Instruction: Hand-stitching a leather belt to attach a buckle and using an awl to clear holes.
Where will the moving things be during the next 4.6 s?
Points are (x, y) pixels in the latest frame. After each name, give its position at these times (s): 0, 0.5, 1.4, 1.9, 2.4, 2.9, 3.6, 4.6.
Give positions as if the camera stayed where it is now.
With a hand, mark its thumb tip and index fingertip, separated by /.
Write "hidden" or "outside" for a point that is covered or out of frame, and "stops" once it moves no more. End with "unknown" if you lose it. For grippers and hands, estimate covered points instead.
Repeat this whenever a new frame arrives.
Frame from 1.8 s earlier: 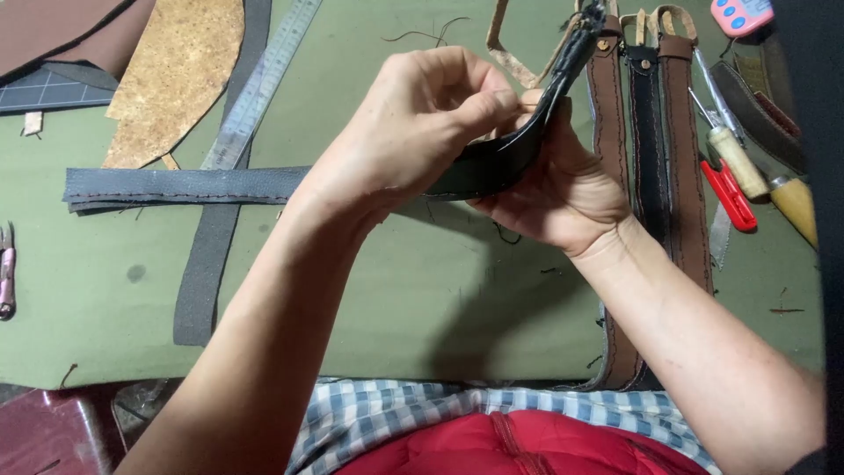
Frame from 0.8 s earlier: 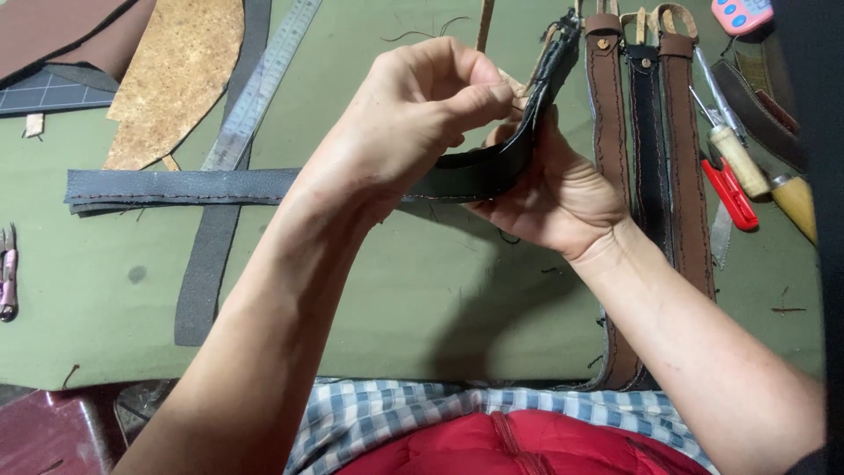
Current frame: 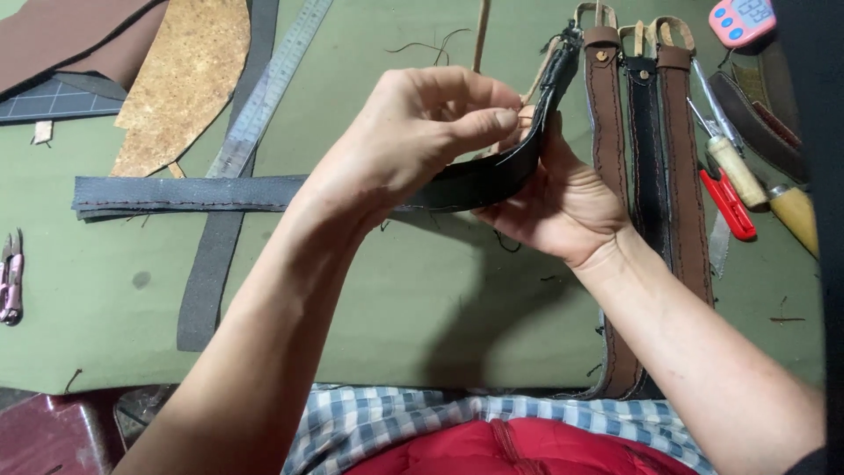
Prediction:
black stitched leather belt with buckle: (472, 185) (489, 182) (493, 182) (492, 184) (475, 190) (475, 187) (486, 181) (481, 179)
left hand: (516, 120)/(521, 114) (523, 99)/(511, 136) (536, 102)/(536, 122) (519, 113)/(521, 90) (527, 114)/(522, 115) (532, 117)/(529, 122) (505, 114)/(515, 148) (515, 85)/(485, 134)
right hand: (548, 121)/(516, 115) (550, 126)/(505, 113) (562, 126)/(510, 119) (554, 131)/(517, 116) (546, 130)/(519, 132) (542, 128)/(505, 132) (535, 123)/(492, 117) (520, 120)/(481, 126)

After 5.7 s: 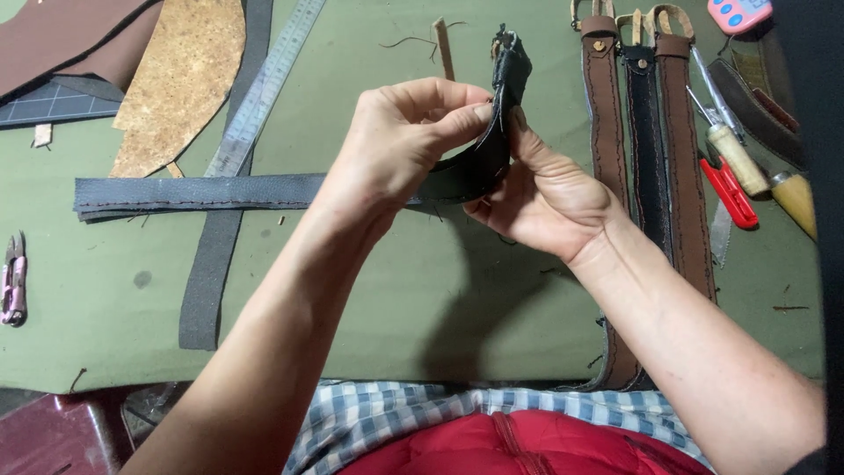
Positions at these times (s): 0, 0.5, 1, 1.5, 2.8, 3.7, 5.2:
black stitched leather belt with buckle: (464, 177) (460, 182) (464, 182) (461, 187) (467, 186) (463, 191) (463, 194)
left hand: (492, 107)/(490, 107) (472, 104)/(475, 123) (468, 114)/(472, 145) (470, 122)/(465, 150) (467, 115)/(472, 150) (476, 128)/(480, 131) (462, 146)/(463, 129)
right hand: (511, 117)/(489, 122) (505, 124)/(487, 130) (498, 125)/(479, 141) (497, 131)/(476, 146) (500, 132)/(476, 149) stops

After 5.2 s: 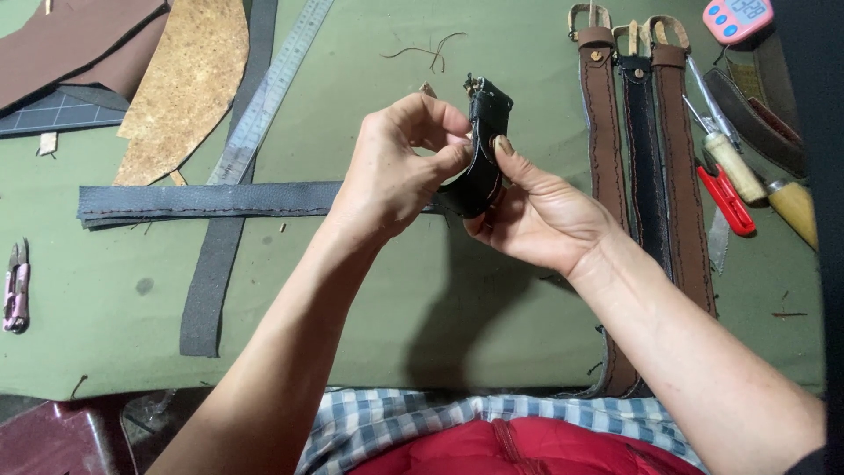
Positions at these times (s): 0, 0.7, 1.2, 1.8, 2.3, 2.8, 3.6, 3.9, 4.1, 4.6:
left hand: (465, 148)/(466, 131) (472, 158)/(462, 152) (477, 154)/(469, 144) (470, 165)/(468, 149) (474, 150)/(467, 145) (477, 157)/(473, 146) (476, 155)/(469, 167) (487, 155)/(477, 160) (489, 156)/(471, 135) (495, 151)/(472, 114)
right hand: (498, 140)/(480, 153) (499, 151)/(475, 162) (500, 152)/(483, 153) (502, 153)/(482, 153) (503, 151)/(486, 155) (503, 154)/(484, 157) stops

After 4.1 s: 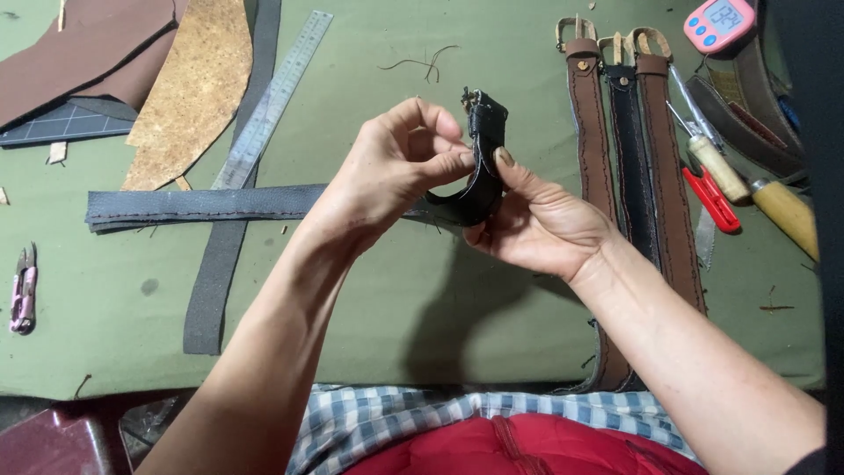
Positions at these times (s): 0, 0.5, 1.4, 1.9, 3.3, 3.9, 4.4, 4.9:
left hand: (480, 157)/(463, 139) (486, 153)/(464, 119) (492, 148)/(473, 142) (488, 141)/(468, 122) (487, 155)/(486, 146) (482, 162)/(483, 157) (476, 179)/(479, 172) (472, 163)/(466, 163)

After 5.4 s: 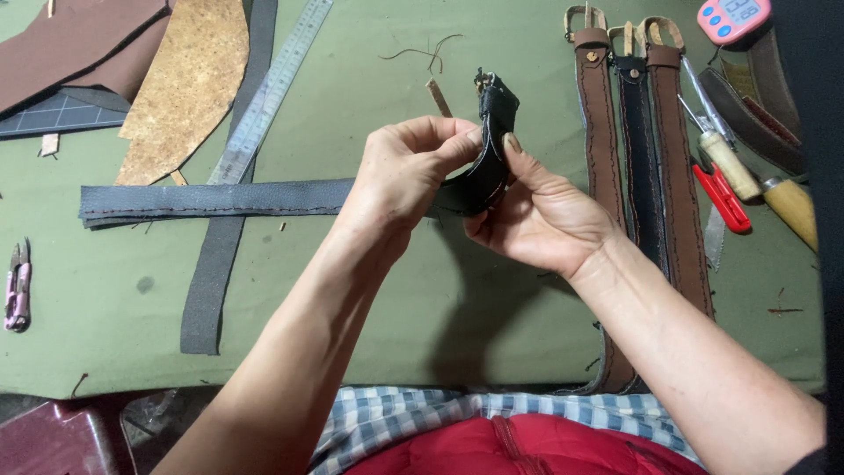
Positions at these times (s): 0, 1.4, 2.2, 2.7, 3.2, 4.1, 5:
left hand: (498, 134)/(490, 137) (515, 128)/(501, 139) (484, 146)/(484, 134) (484, 152)/(489, 159) (485, 149)/(484, 163) (485, 139)/(480, 135) (487, 155)/(479, 151)

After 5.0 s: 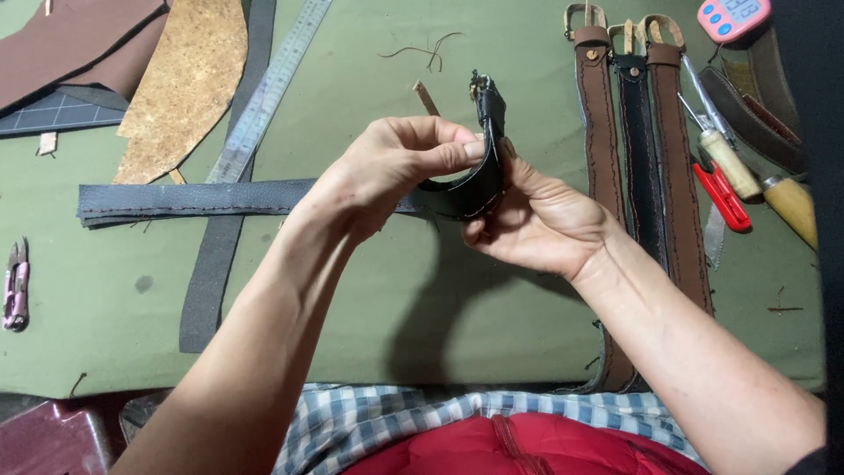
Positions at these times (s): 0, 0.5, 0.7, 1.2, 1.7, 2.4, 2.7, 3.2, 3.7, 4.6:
black stitched leather belt with buckle: (464, 199) (471, 190) (468, 194) (468, 181) (464, 186) (450, 188) (452, 189) (455, 186) (464, 185) (461, 184)
left hand: (484, 157)/(477, 153) (487, 148)/(488, 143) (479, 144)/(476, 141) (484, 125)/(486, 146) (481, 138)/(468, 150) (470, 150)/(455, 157) (474, 154)/(458, 158) (482, 153)/(474, 154) (493, 147)/(482, 152) (486, 143)/(474, 157)
right hand: (507, 146)/(483, 159) (502, 139)/(479, 153) (501, 141)/(479, 160) (499, 121)/(493, 133) (490, 131)/(502, 138) (474, 147)/(491, 148) (474, 151)/(489, 150) (494, 147)/(494, 146) (503, 130)/(508, 135) (502, 155)/(503, 157)

